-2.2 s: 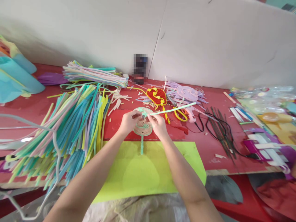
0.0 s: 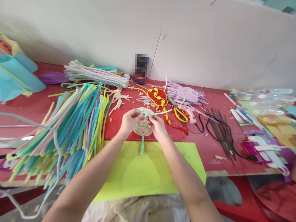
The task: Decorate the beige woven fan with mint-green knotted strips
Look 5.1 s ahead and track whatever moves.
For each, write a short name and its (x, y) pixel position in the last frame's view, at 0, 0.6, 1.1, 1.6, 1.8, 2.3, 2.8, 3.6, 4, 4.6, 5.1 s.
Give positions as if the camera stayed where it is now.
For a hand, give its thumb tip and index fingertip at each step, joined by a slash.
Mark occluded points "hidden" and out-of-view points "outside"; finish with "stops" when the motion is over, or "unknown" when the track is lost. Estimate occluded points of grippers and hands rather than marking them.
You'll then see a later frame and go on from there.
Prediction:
mint-green pipe cleaner strip: (159, 113) (148, 114) (147, 115) stops
left hand: (144, 114)/(143, 115) (145, 116)/(144, 116) (146, 116)/(145, 114) (146, 118)/(145, 116) (145, 119)/(146, 118) (146, 119)/(145, 118) (144, 118)/(144, 116) (145, 118)/(145, 118) (143, 118)/(146, 117) (146, 118)/(145, 120) (143, 113)/(142, 117)
right hand: (148, 115)/(148, 118) (153, 114)/(153, 114) (150, 115)/(150, 117) (149, 116)/(148, 116) (149, 117)/(148, 118) (150, 117)/(149, 119) (149, 117)/(148, 118) (149, 117)/(149, 118) (149, 117)/(149, 118) (150, 117)/(148, 117) (148, 119)/(149, 122)

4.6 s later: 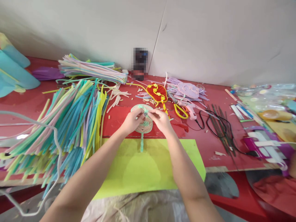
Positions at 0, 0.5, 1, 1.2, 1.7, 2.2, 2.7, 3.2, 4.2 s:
mint-green pipe cleaner strip: (147, 112) (145, 113) (150, 128) (151, 129) (153, 127) (155, 128) (152, 128) stops

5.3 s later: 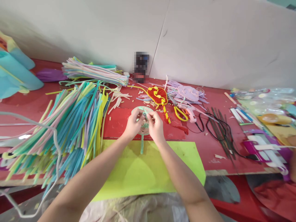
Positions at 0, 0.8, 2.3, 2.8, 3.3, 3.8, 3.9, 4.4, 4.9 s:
mint-green pipe cleaner strip: (145, 116) (143, 114) (147, 120) (151, 129) (151, 131) (149, 132) stops

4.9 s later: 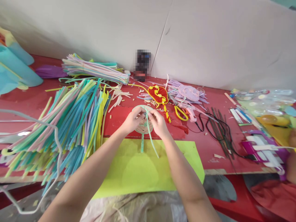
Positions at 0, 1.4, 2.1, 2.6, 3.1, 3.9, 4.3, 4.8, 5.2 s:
mint-green pipe cleaner strip: (149, 131) (149, 132) (149, 133) (141, 131) (142, 131) (146, 132) (144, 133) (143, 133) (140, 132)

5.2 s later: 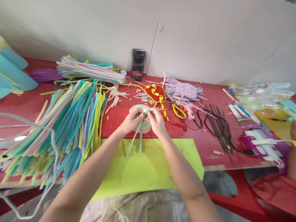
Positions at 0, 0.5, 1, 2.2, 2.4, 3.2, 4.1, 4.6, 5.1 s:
mint-green pipe cleaner strip: (137, 131) (135, 133) (133, 126) (146, 114) (142, 122) (151, 114) (148, 109) stops
left hand: (145, 113)/(144, 116) (144, 114)/(142, 114) (142, 111)/(141, 110) (146, 114)/(146, 116) (145, 118)/(145, 117) (145, 113)/(146, 113) stops
right hand: (148, 112)/(147, 114) (147, 111)/(146, 114) (153, 109)/(148, 110) (154, 111)/(149, 114) (151, 111)/(148, 112) (153, 115)/(151, 117) (155, 111)/(152, 112) stops

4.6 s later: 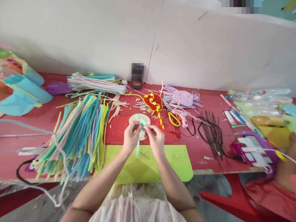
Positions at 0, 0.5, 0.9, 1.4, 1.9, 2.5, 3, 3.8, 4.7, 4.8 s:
left hand: (142, 126)/(142, 126) (142, 126)/(143, 127) (142, 127)/(143, 128) (142, 127)/(142, 128) (142, 127)/(143, 128) (139, 124)/(142, 129) (141, 126)/(143, 126) (139, 128)/(142, 127) (136, 132)/(142, 129) (136, 130)/(141, 128)
right hand: (147, 127)/(145, 127) (147, 127)/(146, 127) (147, 126)/(145, 128) (148, 127)/(146, 128) (148, 127)/(146, 127) (148, 125)/(147, 127) (146, 127)/(145, 129) (145, 127)/(145, 130) stops

